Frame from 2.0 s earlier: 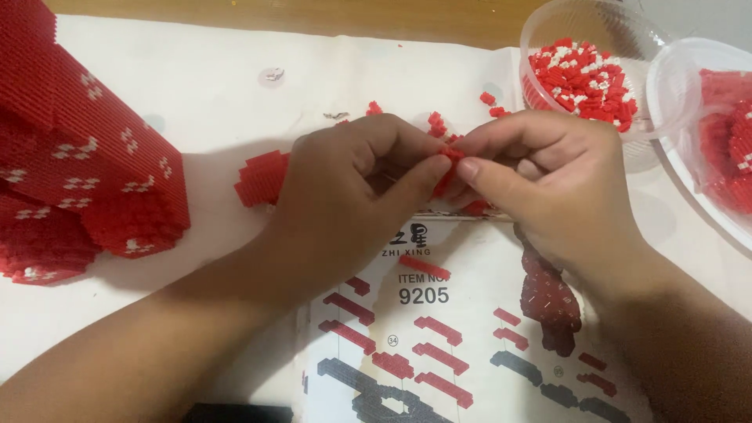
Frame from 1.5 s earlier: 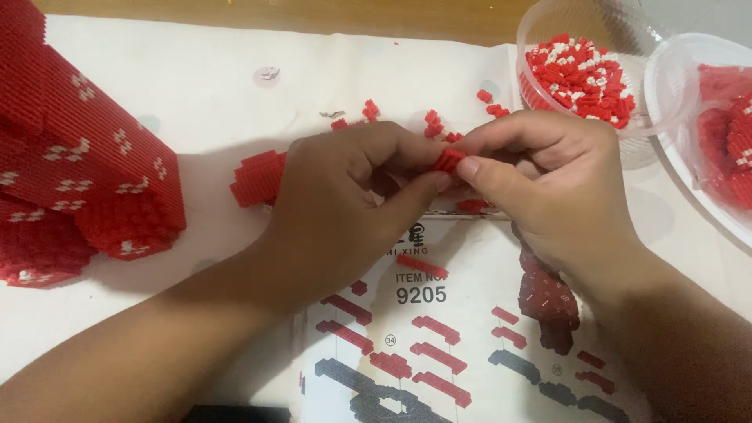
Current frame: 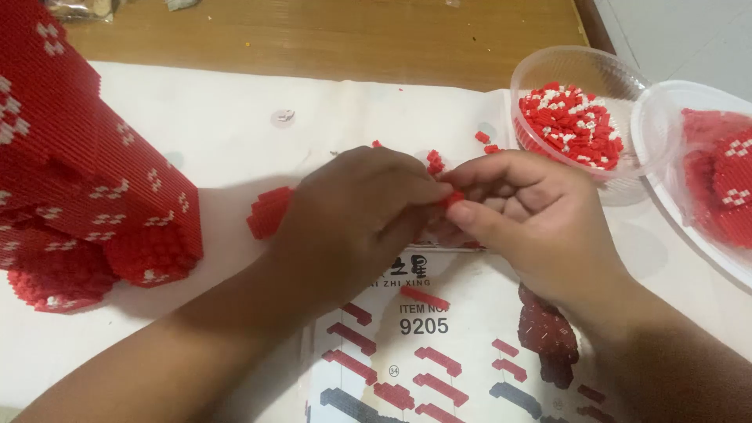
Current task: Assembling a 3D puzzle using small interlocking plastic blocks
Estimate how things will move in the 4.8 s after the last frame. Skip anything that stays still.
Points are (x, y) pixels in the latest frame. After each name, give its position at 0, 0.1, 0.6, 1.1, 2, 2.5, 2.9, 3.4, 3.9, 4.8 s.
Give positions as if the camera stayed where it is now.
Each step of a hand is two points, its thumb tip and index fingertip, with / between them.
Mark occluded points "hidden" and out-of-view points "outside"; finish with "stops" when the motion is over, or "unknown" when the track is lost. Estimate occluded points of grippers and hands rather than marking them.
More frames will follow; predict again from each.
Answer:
small red block strip assembly: (452, 199) (427, 198) (447, 188) (448, 187) (443, 187) (438, 182) (454, 188) (452, 192) (456, 188) (439, 201)
left hand: (435, 205)/(444, 187) (435, 207)/(449, 177) (427, 187)/(432, 195) (433, 191)/(444, 202) (429, 185)/(439, 204) (420, 166)/(426, 178) (448, 200)/(439, 195) (449, 206)/(440, 205) (448, 199)/(443, 199) (411, 209)/(423, 234)
right hand: (453, 214)/(447, 183) (453, 207)/(453, 184) (458, 190)/(451, 183) (462, 191)/(462, 192) (453, 189)/(451, 189) (445, 195)/(446, 190) (453, 189)/(457, 181) (454, 194)/(460, 189) (458, 188)/(464, 186) (447, 196)/(449, 203)

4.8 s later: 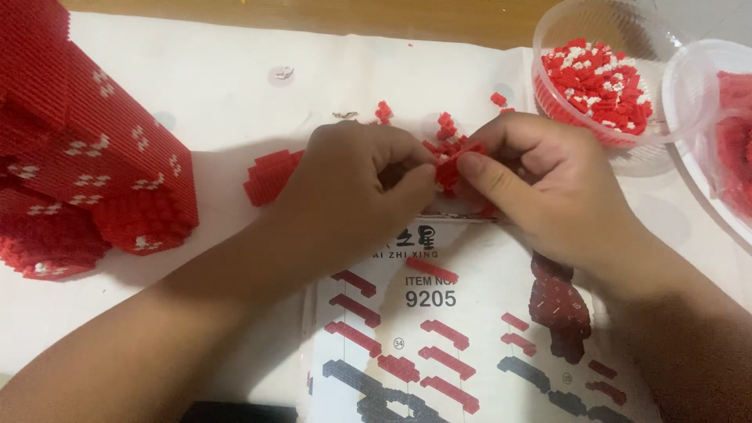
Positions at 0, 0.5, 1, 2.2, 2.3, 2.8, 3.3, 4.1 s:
small red block strip assembly: (454, 165) (448, 173) (461, 153) (455, 147) (457, 145) (453, 157) stops
left hand: (424, 173)/(436, 201) (423, 187)/(438, 203) (444, 168)/(447, 156) (441, 150)/(442, 150) (446, 149)/(442, 150) (444, 138)/(446, 156) (431, 152)/(463, 107) (431, 151)/(456, 138)
right hand: (462, 160)/(464, 168) (455, 165)/(443, 178) (474, 149)/(458, 143) (462, 156)/(467, 145) (463, 159)/(463, 144) (455, 159)/(456, 138) (473, 164)/(474, 150) (451, 166)/(472, 150)

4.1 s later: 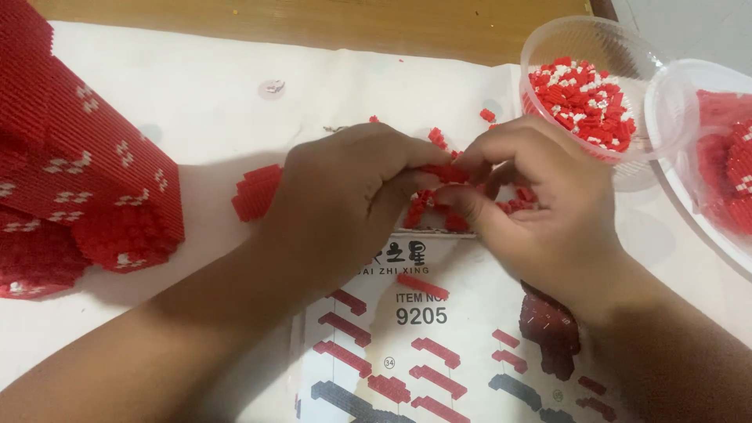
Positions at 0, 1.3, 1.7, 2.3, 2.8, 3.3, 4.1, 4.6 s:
small red block strip assembly: (445, 173) (478, 209) (480, 209) (477, 208) (443, 168) (429, 164) (447, 182) (443, 183)
left hand: (420, 170)/(446, 157) (456, 202)/(477, 188) (457, 201)/(478, 189) (453, 198)/(471, 185) (428, 149)/(438, 120) (435, 184)/(445, 134) (452, 198)/(470, 163) (446, 198)/(454, 140)
right hand: (441, 183)/(462, 169) (453, 220)/(495, 198) (455, 218)/(496, 200) (453, 220)/(490, 199) (457, 181)/(457, 163) (461, 174)/(460, 162) (473, 190)/(479, 180) (467, 185)/(477, 180)

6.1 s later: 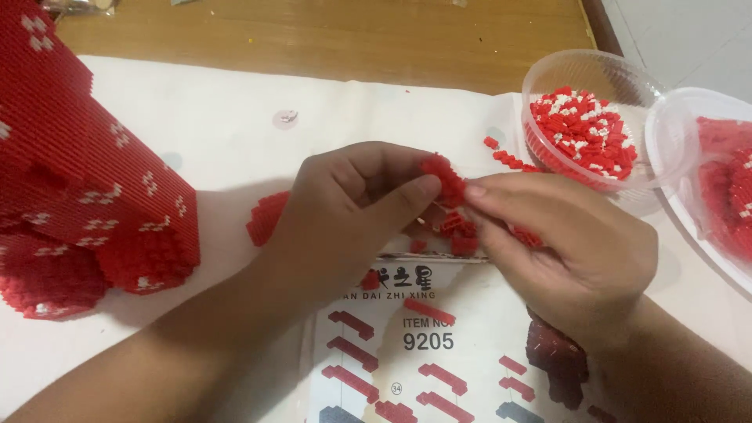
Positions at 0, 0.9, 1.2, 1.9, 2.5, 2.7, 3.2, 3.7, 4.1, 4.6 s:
small red block strip assembly: (443, 180) (441, 203) (437, 196) (447, 204) (442, 202) (441, 193) (437, 210) (463, 222) (480, 220) (478, 224)
left hand: (434, 183)/(447, 171) (451, 214)/(449, 213) (459, 207)/(436, 219) (458, 213)/(453, 213) (448, 205)/(434, 222) (449, 206)/(427, 228) (432, 175)/(423, 199) (450, 188)/(460, 205) (480, 246)/(461, 226) (473, 241)/(461, 231)
right hand: (471, 210)/(474, 194) (444, 229)/(450, 219) (446, 234)/(453, 214) (449, 238)/(455, 227) (445, 238)/(450, 216) (448, 227)/(453, 207) (457, 229)/(458, 185) (470, 225)/(470, 212) (492, 214)/(493, 201) (494, 218)/(488, 213)

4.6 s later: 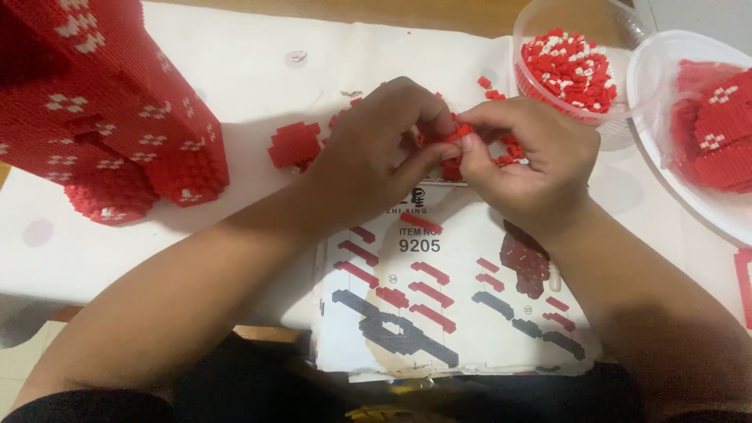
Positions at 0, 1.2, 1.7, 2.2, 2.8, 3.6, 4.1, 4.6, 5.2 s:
small red block strip assembly: (458, 133) (454, 126) (423, 127) hidden hidden (444, 157) (451, 134) (458, 113) (454, 111)
left hand: (453, 146)/(444, 135) (454, 142)/(455, 118) (427, 132)/(442, 113) (415, 123)/(408, 141) (423, 121)/(432, 116) (395, 74)/(398, 86) (427, 94)/(439, 113) (429, 98)/(456, 118) (437, 116)/(447, 124)
right hand: (473, 130)/(467, 125) (475, 119)/(469, 111) (457, 116)/(462, 112) (433, 150)/(450, 145) (470, 111)/(461, 121) (451, 160)/(442, 171) (442, 156)/(446, 148) (472, 127)/(470, 136) (453, 129)/(468, 125)

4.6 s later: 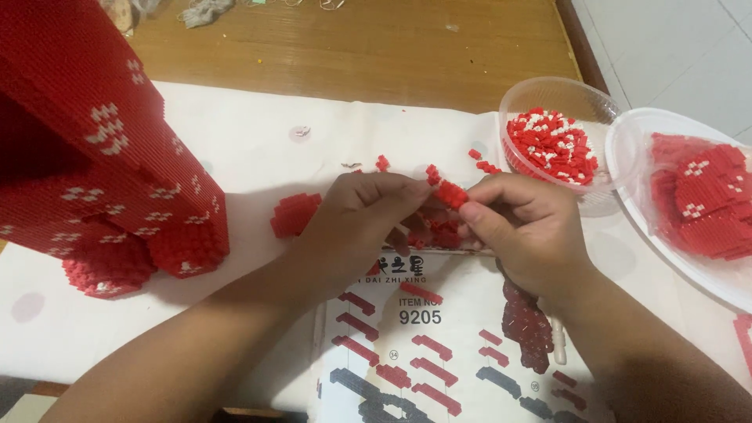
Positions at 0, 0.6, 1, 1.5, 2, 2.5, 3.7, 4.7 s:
small red block strip assembly: (452, 194) (448, 197) (444, 203) (440, 205) (446, 211) (438, 213) (442, 216) (437, 201)
left hand: (425, 186)/(450, 201) (433, 202)/(442, 208) (431, 202)/(439, 211) (435, 213)/(441, 200) (452, 232)/(450, 210) (445, 226)/(436, 251) (446, 229)/(459, 219) (441, 211)/(440, 197)
right hand: (466, 208)/(465, 215) (449, 212)/(462, 209) (453, 222)/(458, 196) (441, 233)/(441, 185) (457, 203)/(455, 197) (450, 211)/(445, 201) (455, 210)/(450, 205) (454, 210)/(453, 191)

